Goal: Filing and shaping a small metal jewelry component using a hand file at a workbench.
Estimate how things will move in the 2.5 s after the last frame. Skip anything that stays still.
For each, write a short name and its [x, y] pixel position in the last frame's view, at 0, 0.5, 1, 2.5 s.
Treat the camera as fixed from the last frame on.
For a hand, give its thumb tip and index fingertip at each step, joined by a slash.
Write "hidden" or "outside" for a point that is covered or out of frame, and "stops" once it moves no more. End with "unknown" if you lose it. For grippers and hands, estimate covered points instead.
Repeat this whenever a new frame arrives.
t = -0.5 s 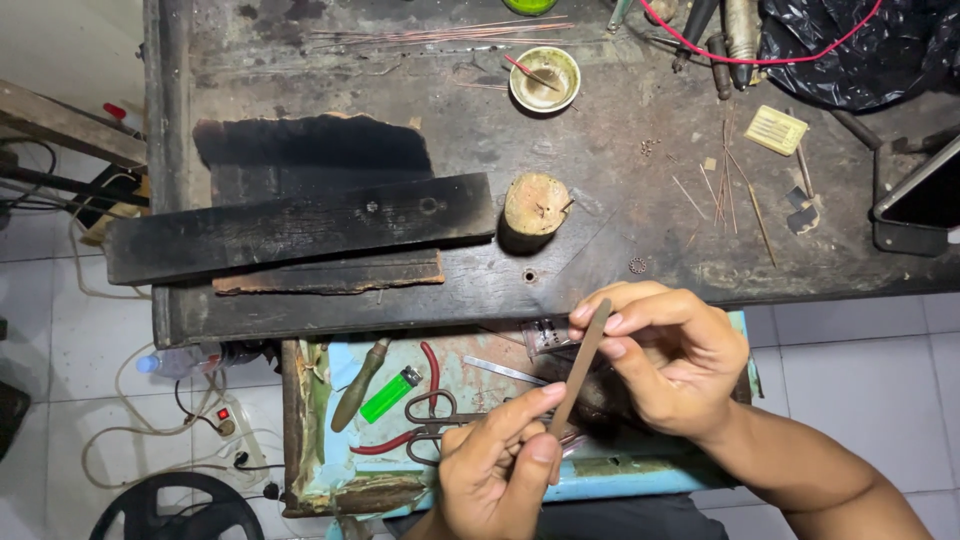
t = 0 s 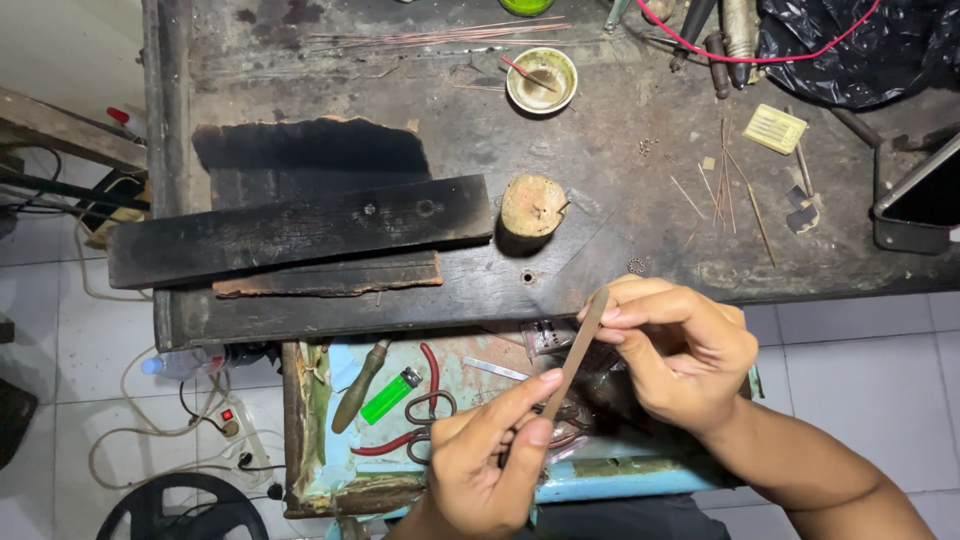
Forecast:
flat metal hand file: [576, 357] [563, 325] [555, 308] [538, 274]
small metal jewelry component: hidden [581, 328] [578, 343] [578, 361]
left hand: [542, 422]/[550, 375] [537, 401]/[540, 347] [547, 399]/[523, 342] [559, 370]/[558, 355]
right hand: [608, 327]/[613, 324] [590, 334]/[603, 334] [587, 350]/[600, 347] [590, 368]/[595, 358]

